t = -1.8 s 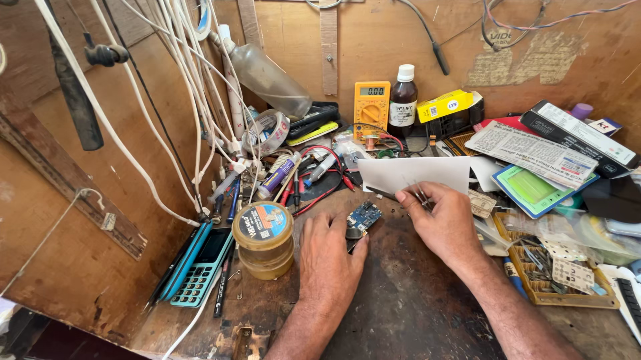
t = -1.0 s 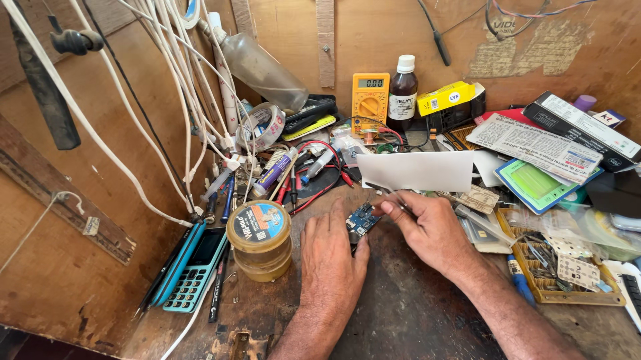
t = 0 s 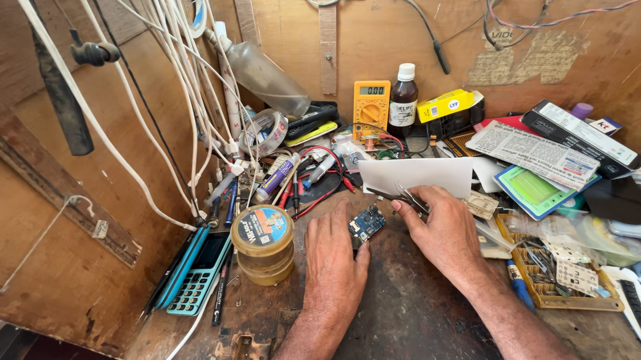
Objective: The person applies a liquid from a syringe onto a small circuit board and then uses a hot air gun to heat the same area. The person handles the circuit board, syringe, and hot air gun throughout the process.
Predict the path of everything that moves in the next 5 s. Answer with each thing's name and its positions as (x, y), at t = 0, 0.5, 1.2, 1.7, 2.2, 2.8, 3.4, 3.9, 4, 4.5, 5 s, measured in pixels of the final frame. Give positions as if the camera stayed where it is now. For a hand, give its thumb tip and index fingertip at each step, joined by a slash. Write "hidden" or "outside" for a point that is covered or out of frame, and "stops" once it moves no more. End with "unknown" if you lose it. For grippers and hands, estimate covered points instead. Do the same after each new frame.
small blue circuit board: (365, 225) (366, 226) (368, 206) (380, 229) (381, 232) (382, 231) (383, 230) (382, 230) stops
curved metal tweezers: (414, 200) (415, 204) (431, 192) stops
left hand: (365, 249)/(342, 200) (365, 250)/(343, 201) (370, 217)/(346, 202) (378, 202)/(378, 200) (362, 200)/(373, 204) (369, 208)/(376, 204) (373, 211)/(375, 203) (372, 208)/(375, 204) (372, 207)/(375, 204) (369, 211)/(372, 203) (366, 210)/(367, 203)
right hand: (396, 207)/(410, 198) (395, 208)/(401, 205) (402, 198)/(398, 207) (394, 205)/(392, 201) stops

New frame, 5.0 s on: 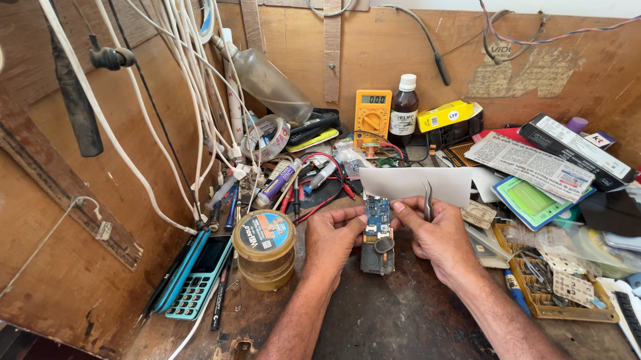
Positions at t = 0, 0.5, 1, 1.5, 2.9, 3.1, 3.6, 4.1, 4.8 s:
small blue circuit board: (378, 235) (378, 236) (366, 232) (376, 233) (367, 252) stops
curved metal tweezers: (429, 201) (427, 203) (435, 207) (443, 194) hidden hidden hidden hidden hidden
syringe barrel with purple label: (277, 182) (277, 182) (277, 182) (277, 182) hidden hidden (389, 194) (407, 235) (397, 213)
left hand: (366, 217)/(367, 211) (366, 218)/(369, 210) (352, 216)/(352, 205) (385, 253)/(358, 205) (288, 167)/(288, 161) (291, 181)/(286, 167) (394, 190)/(390, 193) (400, 228)/(400, 228) (381, 186)/(392, 191)
right hand: (399, 206)/(393, 211) (395, 213)/(391, 212) (410, 194)/(410, 192) (442, 201)/(438, 189) (392, 219)/(395, 205) (394, 220)/(398, 208) (427, 233)/(428, 206) (403, 264)/(416, 242) (406, 229)/(392, 240)

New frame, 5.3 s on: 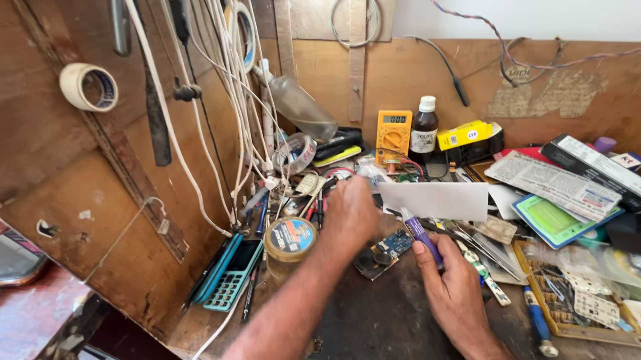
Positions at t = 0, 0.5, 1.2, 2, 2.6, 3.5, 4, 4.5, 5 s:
syringe barrel with purple label: (421, 236) (419, 236) (420, 235) (423, 235) (421, 235) (427, 237) (437, 236) (437, 232) (415, 262)
red and black multimeter probe leads: (322, 198) (322, 198) (322, 198) (322, 198) (342, 201) (350, 205) (352, 207) (346, 202) (346, 202)
left hand: (377, 209)/(364, 201) (313, 170)/(311, 164) (315, 183)/(313, 176) (320, 187)/(319, 182) (324, 194)/(317, 183) (329, 193)/(322, 185) (342, 176)/(337, 169) (428, 223)/(427, 225) (416, 234)/(414, 237)
right hand: (420, 246)/(423, 245) (414, 244)/(419, 242) (416, 243)/(420, 243) (417, 243)/(421, 243) (416, 242)/(421, 240) (419, 241)/(425, 243) (431, 241)/(435, 237) (439, 244)/(432, 244) (415, 238)/(416, 227)

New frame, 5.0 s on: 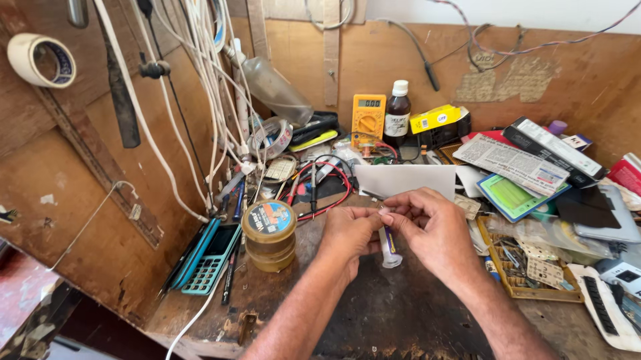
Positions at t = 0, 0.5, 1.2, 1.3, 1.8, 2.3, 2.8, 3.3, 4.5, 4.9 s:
syringe barrel with purple label: (389, 242) (385, 231) (375, 240) (375, 240) (378, 239) (377, 244) (373, 242) (375, 250) (376, 248) (383, 226)
left hand: (389, 215)/(388, 218) (378, 213)/(385, 208) (380, 232)/(375, 211) (380, 233)/(373, 211) (382, 232)/(370, 209) (382, 236)/(373, 216) (378, 235)/(367, 214) (380, 242)/(368, 221) (386, 242)/(372, 217) (383, 234)/(368, 212)
right hand: (388, 219)/(389, 208) (386, 206)/(383, 198) (390, 195)/(388, 196) (390, 195)/(388, 196) (388, 198)/(387, 202) (392, 204)/(386, 205) (384, 206)/(383, 208) (386, 212)/(385, 215) (392, 211)/(390, 214) (398, 210)/(398, 219)

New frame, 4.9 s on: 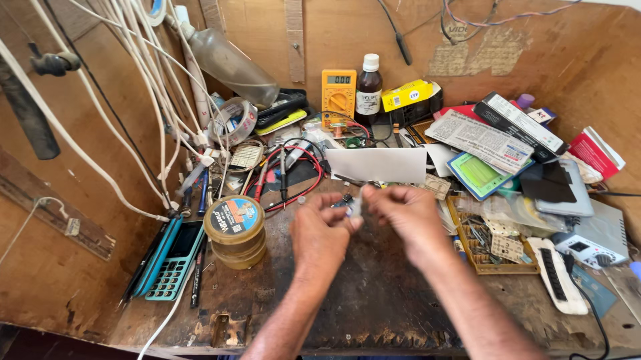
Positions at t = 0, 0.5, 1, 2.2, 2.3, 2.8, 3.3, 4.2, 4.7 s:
syringe barrel with purple label: (355, 212) (345, 215) (342, 216) (361, 208) (363, 206) (370, 208) (381, 210) (383, 212) (386, 214)
clear syringe plunger: hidden hidden hidden (418, 192) (424, 190) (412, 230) (417, 239) (429, 226) (431, 224)
left hand: (355, 220)/(339, 199) (347, 200)/(348, 207) (341, 201)/(344, 209) (349, 189)/(355, 195) (350, 189)/(356, 194) (356, 189)/(362, 193) (371, 190)/(382, 202) (369, 200)/(383, 207) (373, 205)/(386, 212)
right hand: (370, 194)/(370, 203) (419, 223)/(424, 223) (432, 208)/(434, 209) (430, 194)/(438, 196) (439, 195)/(444, 193) (402, 231)/(408, 222) (399, 227)/(415, 234) (440, 185)/(398, 202) (435, 193)/(401, 209)

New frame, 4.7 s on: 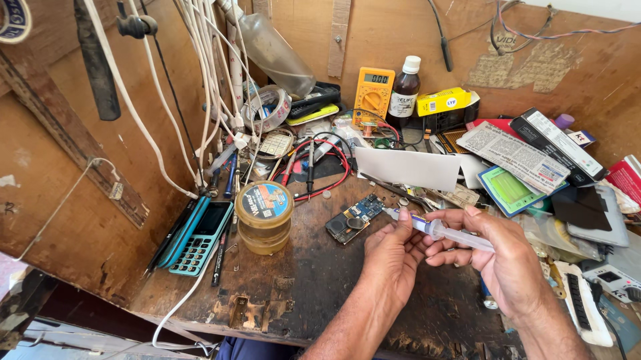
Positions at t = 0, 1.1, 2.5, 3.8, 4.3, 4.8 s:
clear syringe plunger: (466, 238) (461, 233) (461, 232) (459, 230) (458, 230) (450, 226)
left hand: (402, 211)/(414, 219) (399, 209)/(412, 219) (398, 209)/(412, 220) (398, 208)/(412, 218) (397, 208)/(413, 217) (390, 203)/(404, 213)
right hand: (476, 207)/(434, 219) (470, 206)/(432, 218) (471, 201)/(432, 217) (470, 200)/(431, 215) (468, 200)/(430, 215) (460, 197)/(423, 212)

